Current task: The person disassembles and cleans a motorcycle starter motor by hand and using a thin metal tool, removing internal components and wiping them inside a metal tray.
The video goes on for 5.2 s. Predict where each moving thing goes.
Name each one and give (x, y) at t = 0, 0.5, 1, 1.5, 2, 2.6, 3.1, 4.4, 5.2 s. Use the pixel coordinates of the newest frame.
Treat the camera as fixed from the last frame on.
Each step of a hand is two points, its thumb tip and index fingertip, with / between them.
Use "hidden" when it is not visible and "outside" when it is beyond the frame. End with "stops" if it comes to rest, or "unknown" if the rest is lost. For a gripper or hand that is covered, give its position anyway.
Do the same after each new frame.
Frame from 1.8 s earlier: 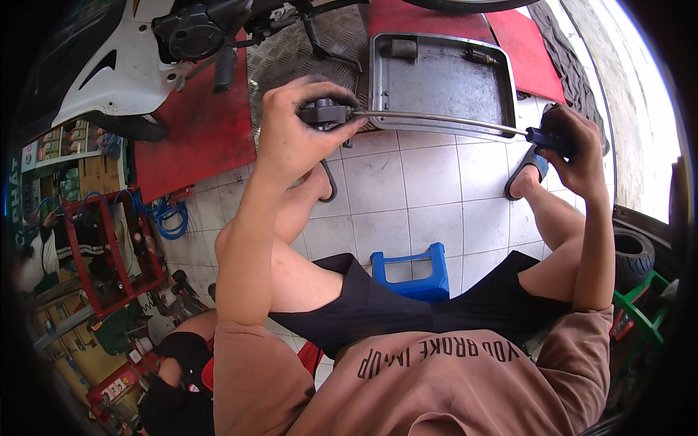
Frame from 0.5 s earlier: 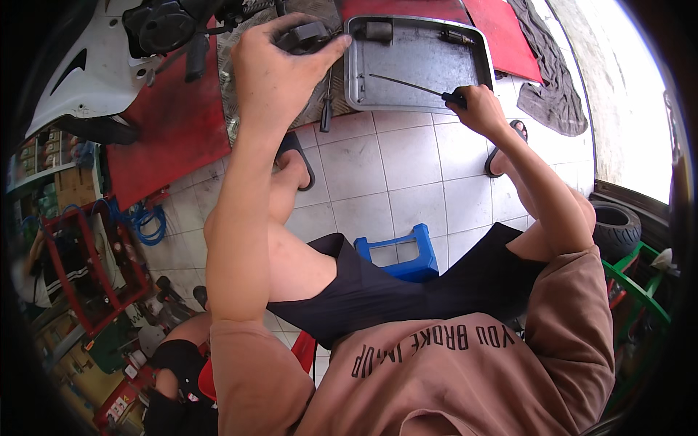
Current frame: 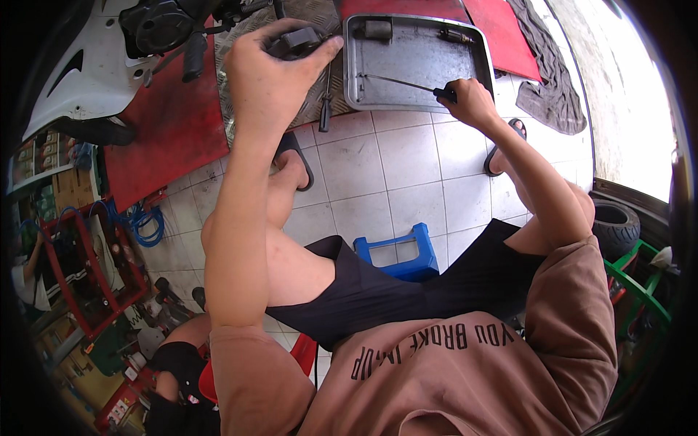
long blue-handled screwdriver: (420, 87) (419, 86) (434, 80) (460, 72) (476, 84) (475, 75) (473, 72) (487, 72) (478, 91)
starter motor end cap with brush holder: (297, 43) (291, 40) (291, 41) (321, 68) (337, 71) (339, 64) (342, 64) (321, 41) (336, 49)
left hand: (336, 42)/(309, 34) (331, 37)/(310, 36) (327, 37)/(315, 40) (341, 31)/(338, 39) (359, 38)/(358, 39) (351, 29)/(354, 34) (348, 26)/(353, 35) (345, 56)/(344, 17) (361, 81)/(370, 34)
right hand: (441, 98)/(451, 97) (441, 97)/(451, 97) (463, 94)/(471, 92) (511, 107)/(514, 97) (523, 119)/(526, 106) (527, 114)/(530, 102) (522, 112)/(525, 101) (542, 116)/(541, 101) (535, 124)/(542, 104)

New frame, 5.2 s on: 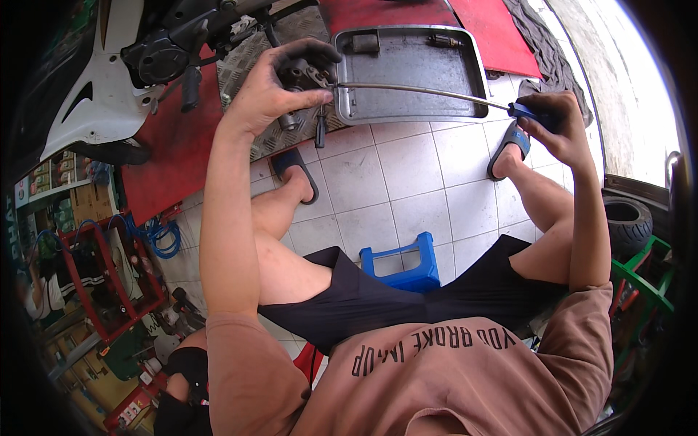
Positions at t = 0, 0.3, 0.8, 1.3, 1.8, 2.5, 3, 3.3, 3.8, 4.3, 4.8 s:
long blue-handled screwdriver: (458, 96) (458, 99) (455, 109) (452, 108) (450, 109) (451, 107) (448, 110) (449, 111) (449, 108) (448, 111) (445, 114)
starter motor end cap with brush holder: (304, 75) (308, 82) (314, 101) (316, 102) (313, 105) (311, 101) (309, 101) (310, 102) (311, 99) (307, 101) (306, 105)
left hand: (330, 103)/(336, 56) (329, 110)/(339, 67) (326, 128)/(346, 88) (328, 131)/(347, 90) (326, 134)/(346, 92) (323, 131)/(344, 83) (321, 132)/(343, 78) (323, 132)/(342, 73) stops
right hand: (521, 124)/(528, 101) (519, 125)/(526, 102) (518, 129)/(520, 102) (515, 124)/(520, 106) (512, 125)/(513, 90) (512, 115)/(514, 101) (507, 113)/(509, 93) (507, 121)/(510, 97) (509, 115)/(510, 96) (507, 123)/(510, 99) (505, 125)/(507, 104)

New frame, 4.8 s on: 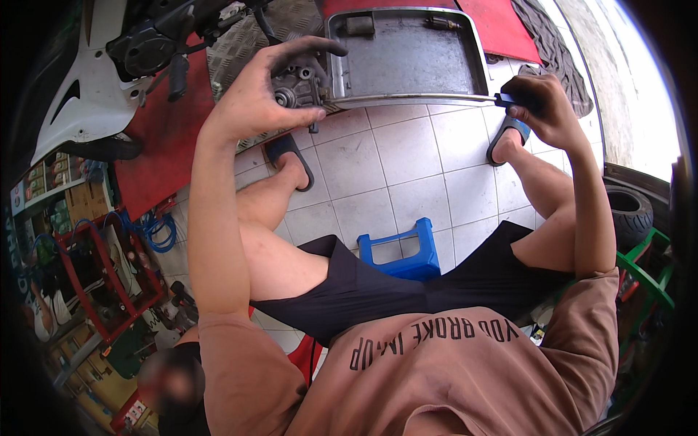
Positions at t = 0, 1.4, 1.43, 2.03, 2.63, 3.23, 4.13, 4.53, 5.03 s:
long blue-handled screwdriver: (445, 96) (406, 89) (406, 89) (406, 88) (406, 88) (407, 82) (403, 79) (401, 77) (407, 74)
starter motor end cap with brush holder: (297, 87) (276, 45) stops
left hand: (317, 118)/(338, 50) (259, 20)/(265, 20) (260, 20)/(265, 20) unknown
right hand: (509, 109)/(510, 87) (433, 94)/(443, 88) (433, 94)/(443, 88) (432, 93)/(443, 88) (432, 92)/(442, 89) (433, 88)/(445, 84) (428, 84)/(439, 80) (427, 82)/(437, 78) (433, 80)/(446, 79)

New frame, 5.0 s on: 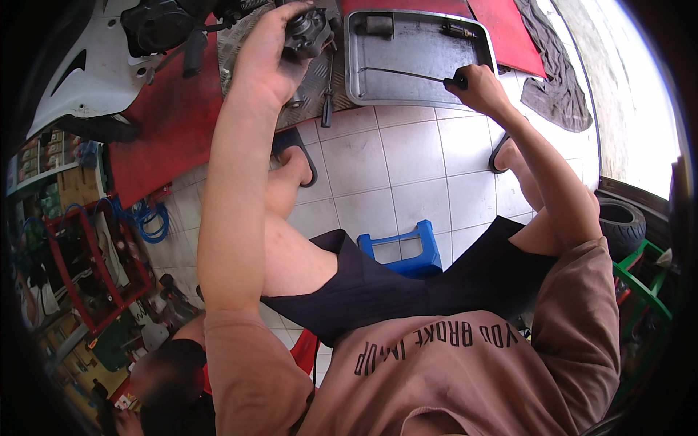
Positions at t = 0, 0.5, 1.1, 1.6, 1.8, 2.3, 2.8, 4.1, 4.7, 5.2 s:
long blue-handled screwdriver: (423, 76) (473, 43) (509, 30) (520, 35) (518, 46) (437, 75) (399, 75) hidden (356, 86) (356, 86)
starter motor end cap with brush holder: (308, 34) (310, 29) (325, 24) (332, 15) (341, 17) (325, 12) (291, 15) (311, 20) (256, 31) (261, 19)
left hand: (298, 5)/(304, 5) (292, 5)/(310, 6) outside/(327, 3) outside/(352, 4) outside/(354, 7) outside outside outside/(277, 0) (208, 12)/(226, 6) (227, 9)/(258, 1)
right hand: (448, 85)/(460, 85) (506, 74)/(513, 74) (535, 69)/(539, 76) (540, 73)/(546, 83) (534, 78)/(540, 83) (444, 90)/(450, 100) (403, 80)/(411, 91) (368, 78)/(388, 85) (383, 21)/(390, 7) (454, 39)/(456, 26)

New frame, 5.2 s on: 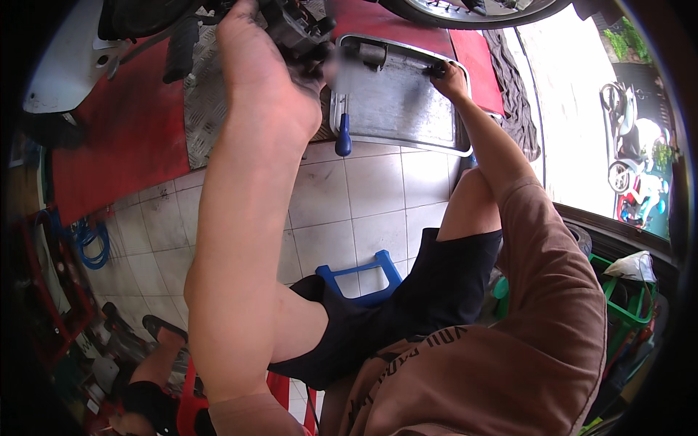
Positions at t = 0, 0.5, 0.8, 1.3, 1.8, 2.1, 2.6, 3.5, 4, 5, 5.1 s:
starter motor end cap with brush holder: (297, 27) (350, 25) (365, 27) (371, 32) (378, 33) (372, 32) (377, 38) (374, 99) stops
cylindrical starter motor housing: (371, 54) (371, 54) (371, 54) (371, 54) (371, 54) (371, 54) (371, 54) (474, 87) (499, 134) (444, 210) (430, 200)
starter motor armature: (436, 71) (440, 80) (436, 77) (414, 71) (396, 64) (394, 61) (389, 63) (466, 96) (498, 143) (488, 220) (481, 216)
left hand: outside/(298, 2) outside/(354, 8) outside/(374, 11) (359, 2)/(377, 20) (365, 1)/(380, 17) (358, 2)/(374, 19) (372, 4)/(380, 25) (369, 108)/(374, 84) (451, 126)/(459, 100) (416, 213)/(428, 184) (414, 212)/(422, 182)
right hand: (432, 76)/(436, 64) (442, 84)/(448, 78) (435, 83)/(446, 79) (413, 82)/(430, 80) (399, 76)/(407, 68) (389, 71)/(396, 62) (387, 74)/(393, 65) (450, 98)/(455, 106) (481, 146)/(479, 142) (486, 228)/(486, 217) (484, 229)/(483, 220)

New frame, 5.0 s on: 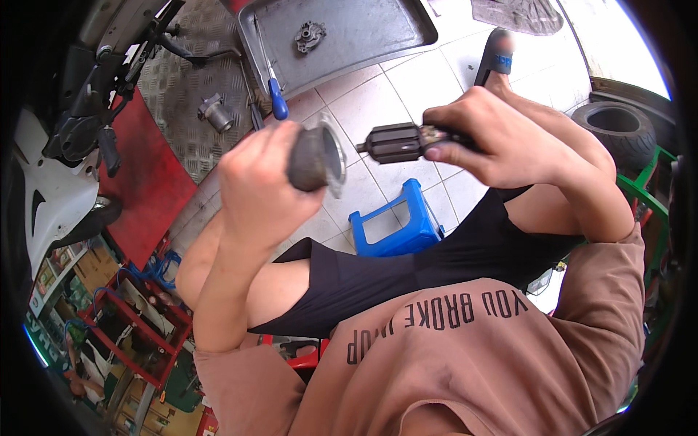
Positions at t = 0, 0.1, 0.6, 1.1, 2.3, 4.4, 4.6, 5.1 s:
starter motor end cap with brush holder: (309, 36) (309, 36) (309, 36) (309, 36) (309, 36) (309, 36) (309, 36) (324, 31)
cylindrical starter motor housing: (316, 158) (295, 156) (317, 156) (335, 157) (283, 147) (295, 145) (267, 169) (246, 183)
starter motor armature: (406, 142) (410, 136) (398, 147) (377, 153) (433, 102) (305, 139) (288, 151) (252, 171)
left hand: (316, 165)/(300, 132) (312, 165)/(294, 133) (340, 161)/(326, 121) (353, 167)/(342, 124) (304, 156)/(286, 122) (303, 158)/(286, 137) (278, 178)/(259, 158) (234, 202)/(225, 189)
right hand: (429, 149)/(436, 129) (437, 148)/(443, 132) (431, 167)/(438, 137) (402, 175)/(414, 148) (465, 121)/(466, 98) (351, 165)/(339, 140) (300, 35)/(305, 32) (340, 36)/(313, 20)

